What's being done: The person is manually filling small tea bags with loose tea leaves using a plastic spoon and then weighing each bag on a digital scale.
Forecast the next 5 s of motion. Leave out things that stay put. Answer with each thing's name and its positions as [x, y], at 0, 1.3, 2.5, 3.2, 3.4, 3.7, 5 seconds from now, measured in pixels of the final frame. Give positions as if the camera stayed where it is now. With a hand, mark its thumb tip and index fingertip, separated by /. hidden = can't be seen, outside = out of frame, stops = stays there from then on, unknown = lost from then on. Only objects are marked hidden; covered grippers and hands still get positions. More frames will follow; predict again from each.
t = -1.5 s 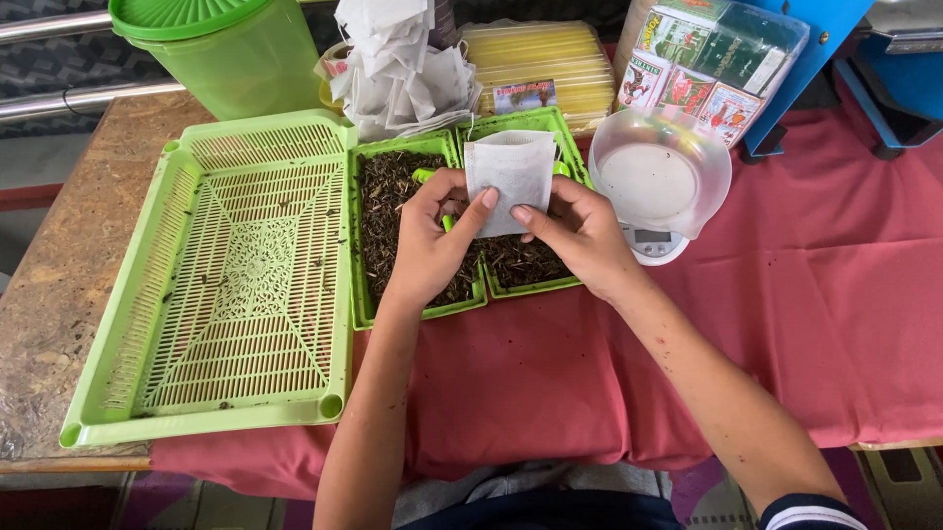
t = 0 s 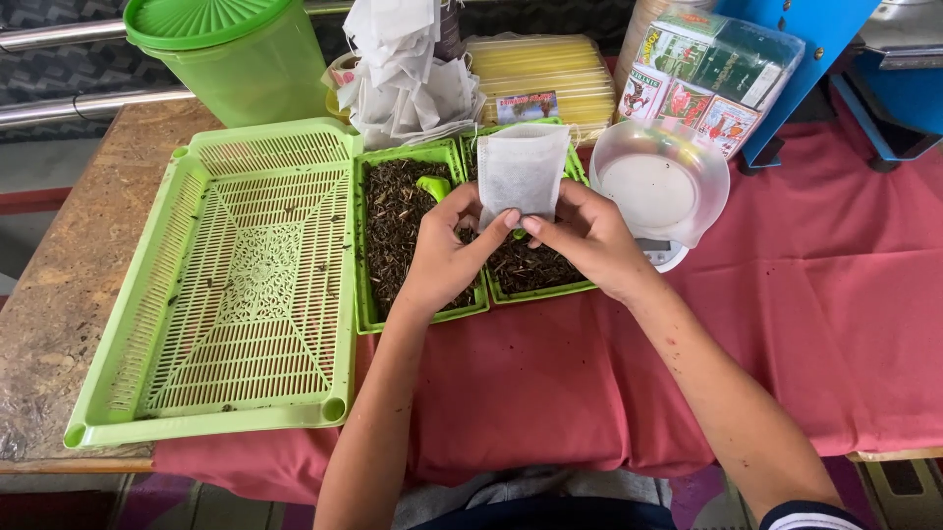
white filled tea bag: [520, 174] [523, 178] [601, 202] [684, 184] [697, 145] [696, 121] [691, 133]
left hand: [512, 215]/[504, 211] [514, 217]/[507, 216] [581, 249]/[582, 256] [650, 233]/[639, 243] [668, 188]/[649, 207] [675, 170]/[658, 185] [650, 173]/[648, 160]
right hand: [528, 221]/[524, 200] [539, 210]/[534, 196] [668, 269]/[680, 269] [681, 248]/[722, 277] [746, 213]/[789, 263] [696, 163]/[701, 154] [686, 166]/[692, 164]

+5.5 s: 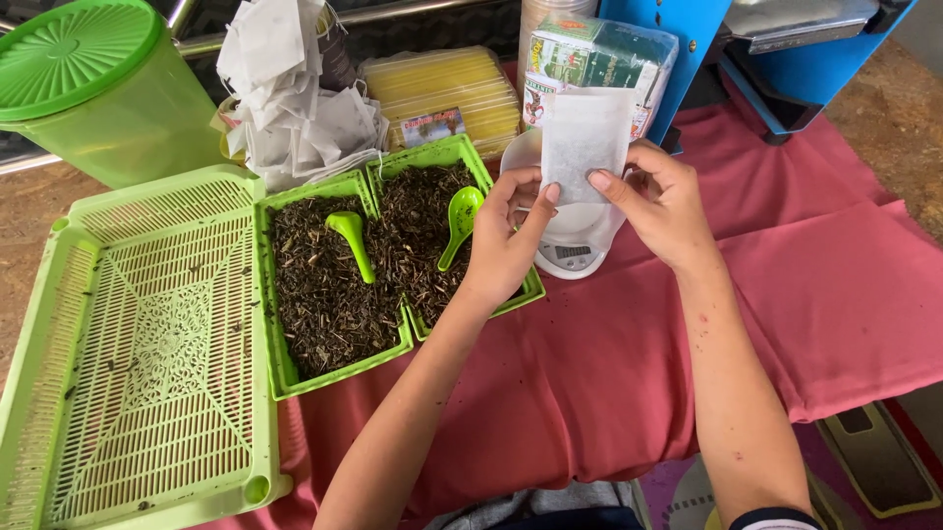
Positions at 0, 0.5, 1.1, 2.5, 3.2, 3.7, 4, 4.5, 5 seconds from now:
white filled tea bag: [585, 144] [584, 146] [585, 147] [551, 149] stops
left hand: [554, 189]/[553, 174] [557, 189]/[554, 176] [549, 188]/[544, 170] [521, 181]/[530, 154] [525, 189]/[539, 174] [525, 189]/[540, 181] stops
right hand: [591, 175]/[598, 173] [592, 174]/[595, 171] [592, 176]/[598, 167] [572, 154]/[584, 144] [678, 135]/[653, 141] [673, 142]/[648, 150] stops

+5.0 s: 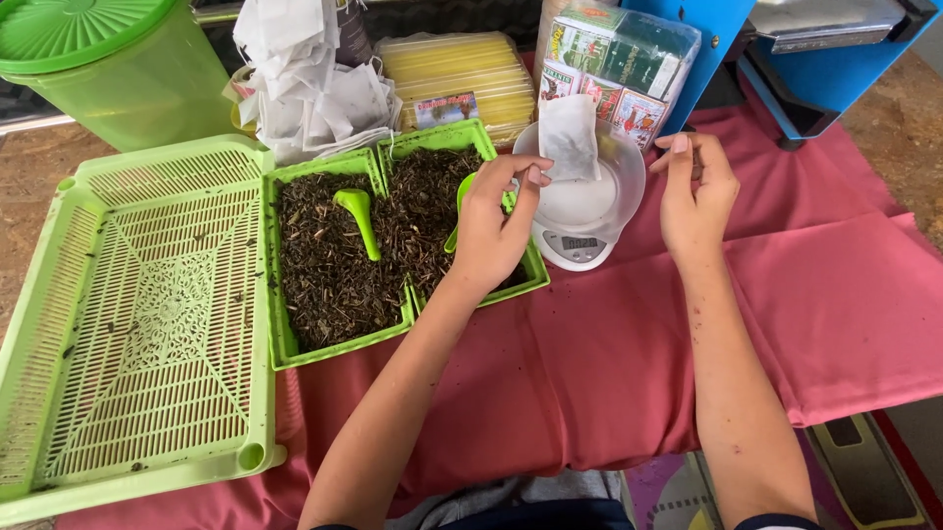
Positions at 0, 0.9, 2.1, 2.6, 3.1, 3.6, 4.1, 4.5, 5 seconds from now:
white filled tea bag: [567, 137] [569, 142] [446, 193] [398, 171] [412, 167] [405, 180] [411, 196] [414, 203] [412, 210]
left hand: [533, 172]/[549, 168] [561, 96]/[542, 113] [378, 179]/[398, 189] [410, 216]/[400, 203] [392, 210]/[411, 218] [392, 209]/[400, 213] stops
right hand: [687, 136]/[660, 144] [670, 145]/[650, 145] [442, 188]/[441, 181] [437, 210]/[432, 200] [442, 202]/[439, 195] [426, 209]/[437, 223] [440, 207]/[437, 211] [440, 203]/[436, 208] [433, 209]/[432, 215]

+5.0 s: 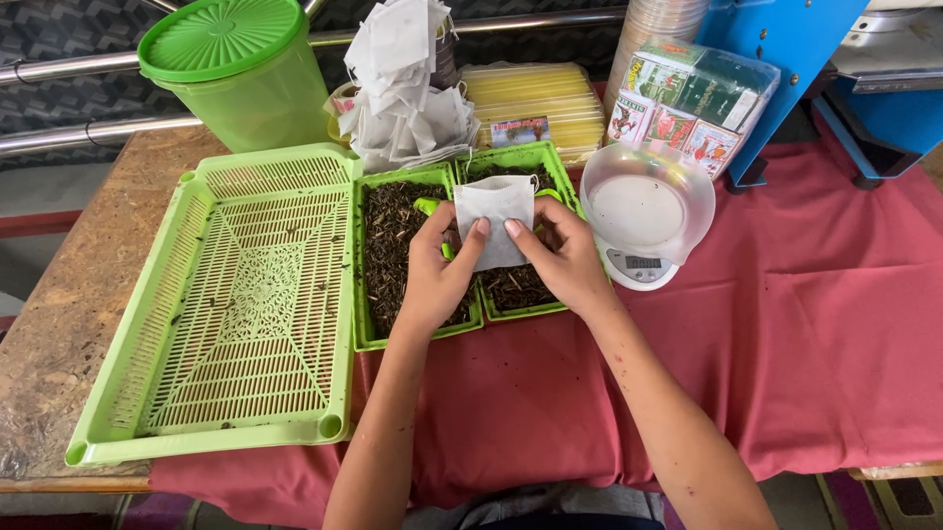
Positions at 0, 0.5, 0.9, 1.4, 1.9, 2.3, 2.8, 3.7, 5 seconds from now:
white filled tea bag: [495, 221] [491, 270] [301, 183] [326, 178] [314, 173] [321, 168] stops
white empty tea bag: hidden hidden hidden hidden hidden hidden hidden [451, 67] [481, 211]
left hand: [482, 215]/[488, 220] [464, 257]/[467, 263] [261, 165]/[251, 165] [297, 162]/[292, 160] [292, 170]/[276, 160] [333, 140]/[348, 147] [396, 197]/[427, 185] [422, 199]/[417, 167] [480, 227]/[478, 219]
right hand: [514, 221]/[512, 227] [481, 238]/[481, 250] [292, 151]/[294, 150] [328, 148]/[324, 148] [296, 155]/[294, 135] [423, 242]/[433, 239] [448, 177]/[446, 172] [505, 88]/[502, 90] [485, 253]/[494, 236]

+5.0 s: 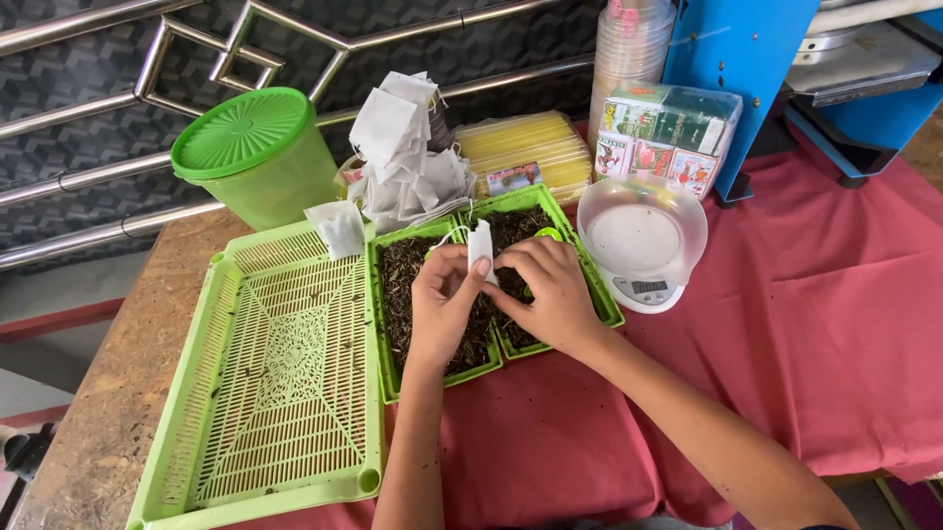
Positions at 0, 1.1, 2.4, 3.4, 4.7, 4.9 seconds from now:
white empty tea bag: [480, 247] [488, 251] [479, 247] [480, 278] [443, 264] [442, 263]
green plastic spoon: [548, 237] [548, 237] [548, 237] [548, 237] [526, 271] [521, 294]
left hand: [481, 262]/[479, 255] [456, 259]/[455, 258] [461, 271]/[466, 232] [487, 281]/[479, 259] [458, 264]/[442, 252] [456, 264]/[442, 252]
right hand: [489, 284]/[495, 268] [501, 273]/[505, 282] [497, 275]/[503, 271] [507, 284]/[496, 276] [531, 248]/[527, 233] [514, 270]/[505, 259]

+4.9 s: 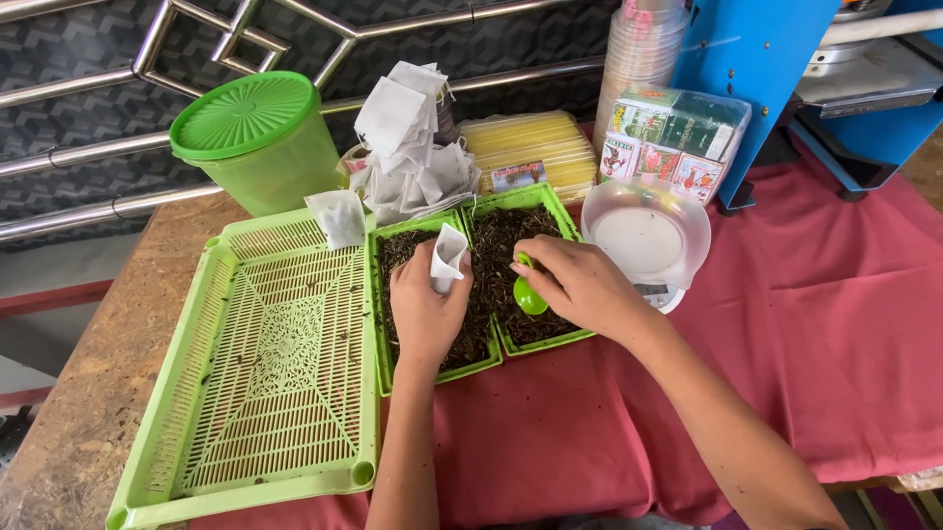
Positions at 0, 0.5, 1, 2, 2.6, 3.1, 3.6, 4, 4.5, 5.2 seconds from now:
white empty tea bag: [448, 256] [442, 255] [432, 253] [391, 254] [396, 256] stops
green plastic spoon: [528, 290] [537, 253] [536, 234] [541, 229] [534, 224] [516, 239] [525, 241] [534, 277] [521, 241] [518, 265]
left hand: [462, 257]/[448, 245] [459, 256]/[444, 245] [449, 253]/[429, 246] [406, 255]/[395, 253] [410, 249]/[402, 259] [413, 250]/[400, 258] [409, 252]/[398, 258] [407, 251]/[399, 259] [408, 252]/[401, 261] [416, 253]/[406, 262]
right hand: [522, 266]/[512, 254] [543, 239]/[542, 228] [539, 236]/[532, 222] [546, 226]/[540, 215] [542, 225]/[543, 219] [534, 258]/[535, 261] [537, 243]/[529, 245] [546, 277]/[541, 274] [525, 248]/[510, 237] [515, 264]/[510, 262]

